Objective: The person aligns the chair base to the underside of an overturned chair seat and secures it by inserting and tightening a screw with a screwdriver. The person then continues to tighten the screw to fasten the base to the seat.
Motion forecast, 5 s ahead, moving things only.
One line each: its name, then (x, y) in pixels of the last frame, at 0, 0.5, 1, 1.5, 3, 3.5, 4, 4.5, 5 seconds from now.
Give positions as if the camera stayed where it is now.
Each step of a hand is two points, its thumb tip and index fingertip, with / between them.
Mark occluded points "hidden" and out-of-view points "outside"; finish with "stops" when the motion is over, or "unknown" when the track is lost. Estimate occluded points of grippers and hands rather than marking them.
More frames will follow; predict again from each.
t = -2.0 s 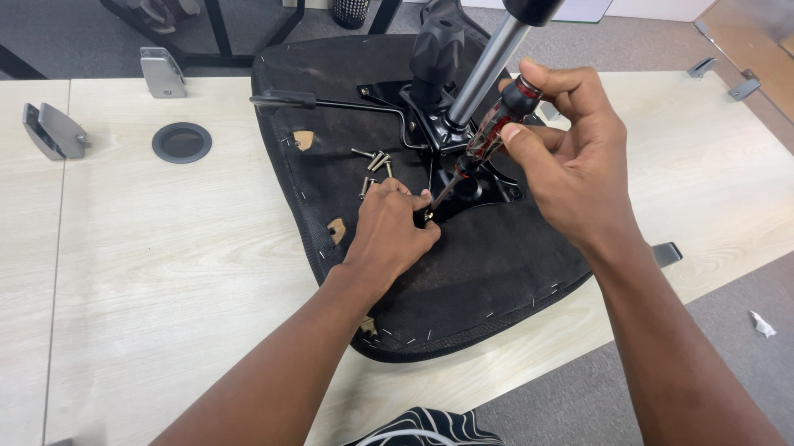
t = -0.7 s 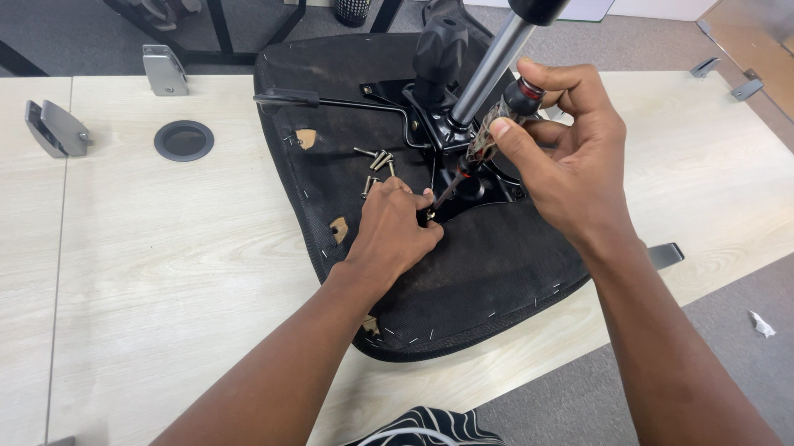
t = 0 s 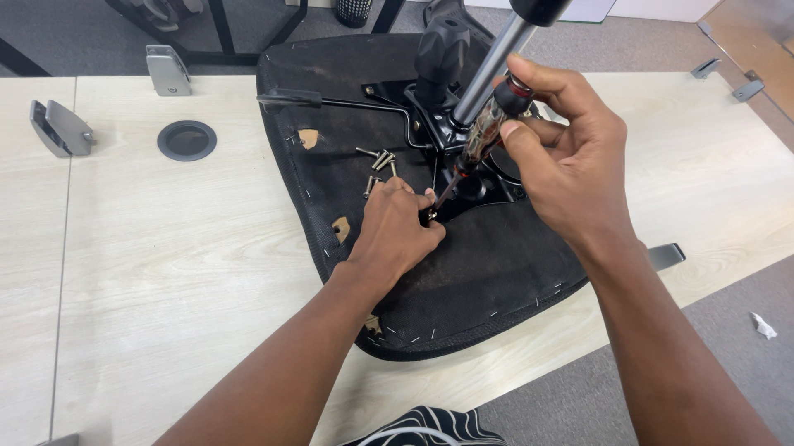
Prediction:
left hand: (435, 227)/(426, 203) (433, 227)/(423, 201) (434, 228)/(425, 202) (435, 228)/(425, 202) (434, 227)/(425, 203) (435, 229)/(424, 203) (434, 228)/(425, 201) (421, 212)/(429, 199) (415, 212)/(423, 189)

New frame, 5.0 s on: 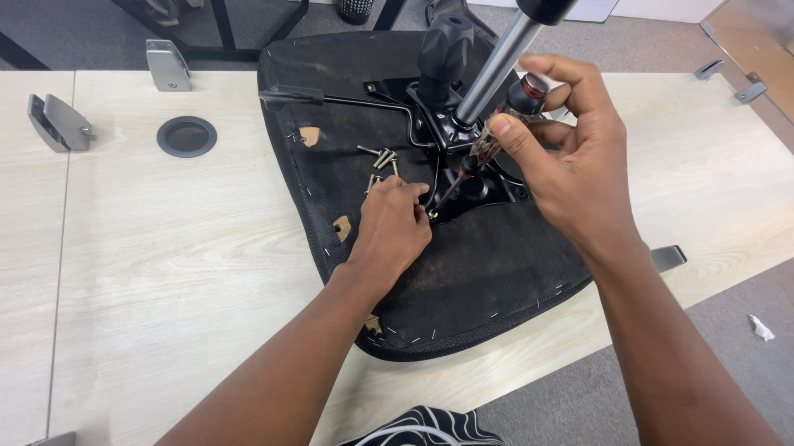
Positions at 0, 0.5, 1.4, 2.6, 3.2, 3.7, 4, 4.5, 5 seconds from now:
right hand: (500, 123)/(524, 69) (516, 123)/(524, 77) (510, 113)/(547, 71) (506, 118)/(524, 79) (501, 125)/(520, 79) (498, 125)/(523, 80) (499, 126)/(504, 75) (508, 126)/(520, 69) (517, 131)/(521, 78)

